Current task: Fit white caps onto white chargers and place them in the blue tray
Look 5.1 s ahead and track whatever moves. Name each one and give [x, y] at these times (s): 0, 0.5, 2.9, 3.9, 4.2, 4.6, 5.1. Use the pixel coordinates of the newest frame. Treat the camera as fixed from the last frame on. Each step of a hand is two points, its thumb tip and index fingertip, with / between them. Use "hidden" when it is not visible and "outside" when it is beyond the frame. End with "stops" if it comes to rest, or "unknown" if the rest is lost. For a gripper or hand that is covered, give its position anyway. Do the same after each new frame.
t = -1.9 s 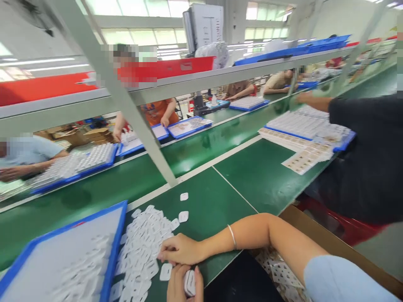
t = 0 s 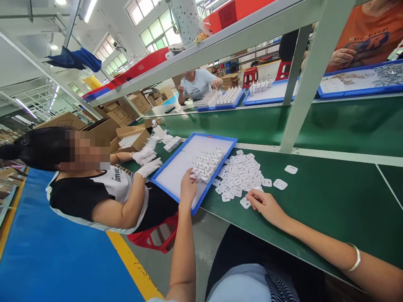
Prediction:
white square cap: [246, 202] [246, 202] hidden [271, 212] [271, 212] [276, 212] [284, 209]
right hand: [247, 195]/[249, 203] [245, 195]/[248, 203] [308, 210]/[303, 211] [276, 221]/[279, 209] [275, 216]/[273, 212] [281, 217]/[276, 216] [290, 216]/[285, 217]

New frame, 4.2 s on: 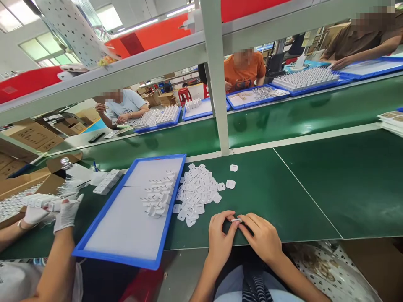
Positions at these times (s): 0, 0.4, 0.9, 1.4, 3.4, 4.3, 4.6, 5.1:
white square cap: [236, 220] [239, 218] [243, 212] [261, 203] [260, 208] stops
white square cap: [230, 184] [230, 184] [230, 184] [233, 183] hidden [226, 165] [228, 165] hidden
left hand: [235, 221]/[234, 214] [236, 219]/[239, 221] [223, 194]/[228, 184] [229, 183]/[236, 180] [238, 180]/[233, 174] [229, 167]/[228, 162] [229, 167]/[228, 162] [237, 168]/[236, 163]
right hand: [240, 223]/[238, 219] [244, 222]/[241, 222] [249, 217]/[246, 219] [264, 207]/[260, 210] [263, 212]/[261, 216] stops

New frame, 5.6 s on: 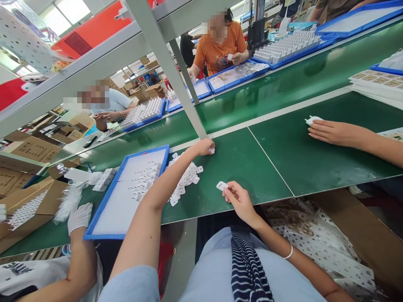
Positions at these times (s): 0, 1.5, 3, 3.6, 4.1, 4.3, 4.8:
white square cap: [222, 186] [223, 186] [224, 184] [295, 122] [208, 195] [206, 190] [202, 197]
white charger: [314, 122] [314, 122] [314, 122] [305, 121] [206, 191] [199, 195] [188, 202]
left hand: [215, 153]/[215, 149] [210, 155]/[215, 149] [204, 149]/[209, 145] [188, 180]/[194, 169] [221, 198]/[211, 174] [214, 202]/[206, 188] [196, 210]/[195, 193]
right hand: [224, 189]/[224, 193] [226, 190]/[226, 193] [228, 188]/[227, 191] [289, 112]/[301, 121] [209, 195]/[213, 197] [207, 191]/[210, 194] [203, 198]/[207, 205]

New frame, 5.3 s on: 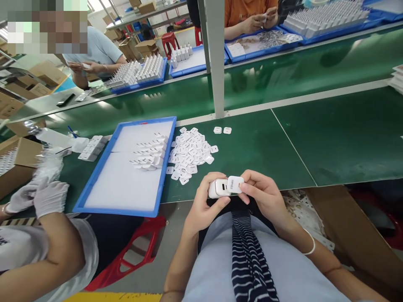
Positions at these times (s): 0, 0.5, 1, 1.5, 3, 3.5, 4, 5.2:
white square cap: [235, 185] [230, 192] [232, 192] [232, 195] [237, 196] [236, 197] [223, 200] [154, 186]
white charger: [219, 189] [222, 192] [224, 192] [224, 195] [231, 196] [230, 197] [223, 200] [152, 189]
left hand: [229, 200]/[225, 180] [237, 209]/[232, 182] [242, 209]/[236, 182] [242, 213]/[237, 185] [247, 213]/[244, 188] [247, 213]/[243, 189] [237, 211]/[235, 196] [159, 187]/[149, 181]
right hand: [239, 185]/[242, 193] [233, 190]/[242, 200] [234, 193]/[244, 199] [234, 194]/[244, 201] [238, 196]/[251, 205] [236, 197]/[251, 206] [246, 172]/[243, 192] [240, 170]/[240, 181]

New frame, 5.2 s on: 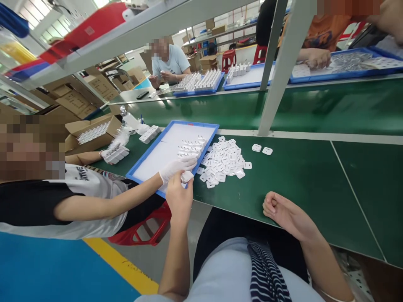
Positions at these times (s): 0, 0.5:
white square cap: [187, 176] [188, 159]
white charger: [186, 178] [187, 160]
left hand: [190, 179]/[184, 171] [191, 163]/[186, 156]

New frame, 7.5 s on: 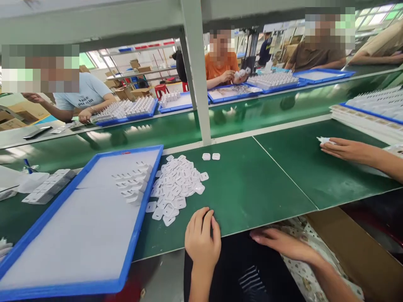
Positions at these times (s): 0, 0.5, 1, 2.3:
white square cap: [216, 156] [216, 156] [216, 156] [208, 154]
white charger: [325, 142] [325, 142] [306, 139] [203, 213]
left hand: [210, 219]/[213, 213] [210, 212]/[212, 204] [212, 216]/[213, 207] [208, 216]/[201, 204]
right hand: [262, 251]/[253, 249] [264, 176]/[260, 181] [301, 145]/[304, 142] [210, 157]/[209, 153]

